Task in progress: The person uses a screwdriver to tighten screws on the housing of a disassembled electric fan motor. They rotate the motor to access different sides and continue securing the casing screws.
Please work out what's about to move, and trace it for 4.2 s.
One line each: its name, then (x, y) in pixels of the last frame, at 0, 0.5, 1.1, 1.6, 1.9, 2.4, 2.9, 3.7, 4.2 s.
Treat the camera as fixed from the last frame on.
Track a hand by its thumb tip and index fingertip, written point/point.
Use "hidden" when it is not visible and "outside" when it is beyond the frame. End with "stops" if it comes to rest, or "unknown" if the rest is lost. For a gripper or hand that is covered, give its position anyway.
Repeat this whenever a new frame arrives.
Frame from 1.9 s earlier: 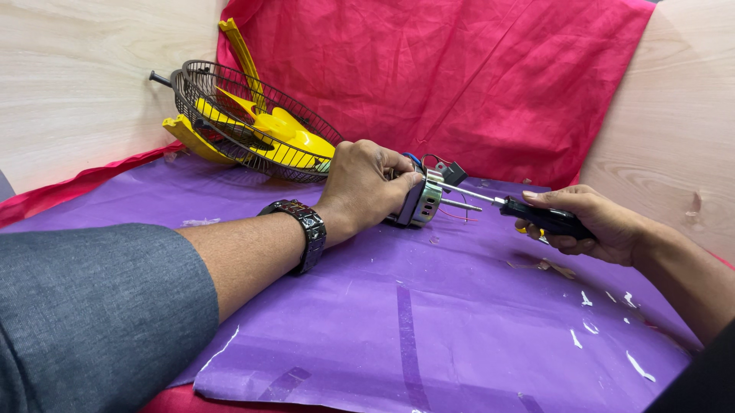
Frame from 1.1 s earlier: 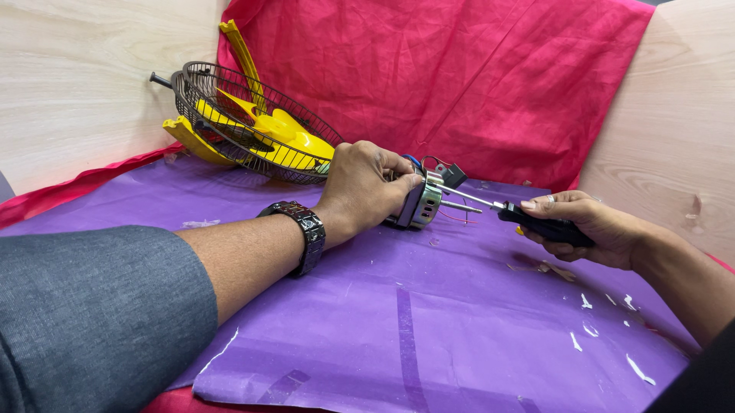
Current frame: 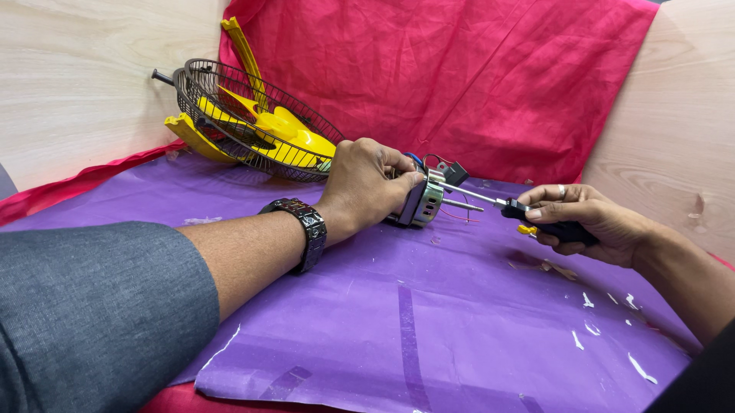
right hand: (534, 211)/(522, 212) (526, 209)/(521, 230) (527, 207)/(523, 226) (523, 221)/(526, 225) (526, 206)/(524, 228) (533, 199)/(526, 228) (529, 203)/(522, 229) (527, 196)/(527, 234) (528, 196)/(527, 229)

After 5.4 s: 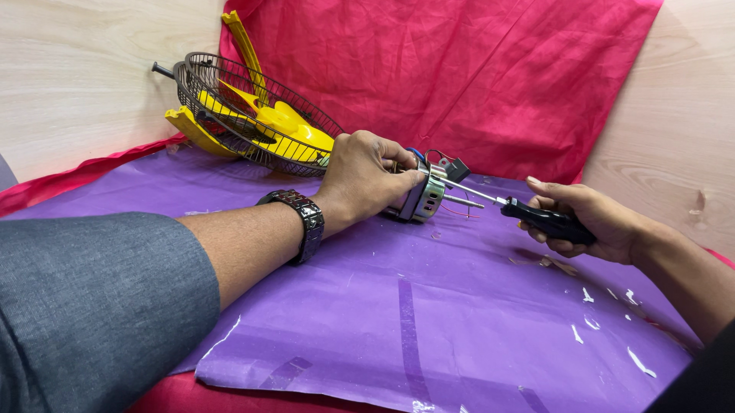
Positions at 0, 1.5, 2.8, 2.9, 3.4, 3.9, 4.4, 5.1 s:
right hand: (529, 183)/(527, 222) (532, 196)/(530, 227) (532, 191)/(531, 225) (529, 200)/(528, 218) (531, 199)/(530, 221) (531, 198)/(527, 224) (528, 206)/(527, 222) (525, 199)/(525, 224)

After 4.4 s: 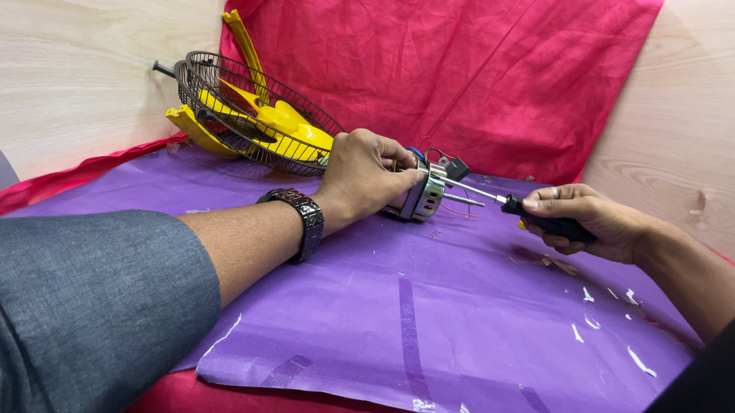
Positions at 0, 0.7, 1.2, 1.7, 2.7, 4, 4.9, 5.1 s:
right hand: (529, 205)/(528, 221) (526, 198)/(526, 223) (511, 216)/(515, 232) (504, 224)/(502, 229) (534, 202)/(527, 229) (527, 201)/(524, 231) (533, 198)/(529, 222) (531, 196)/(529, 221)

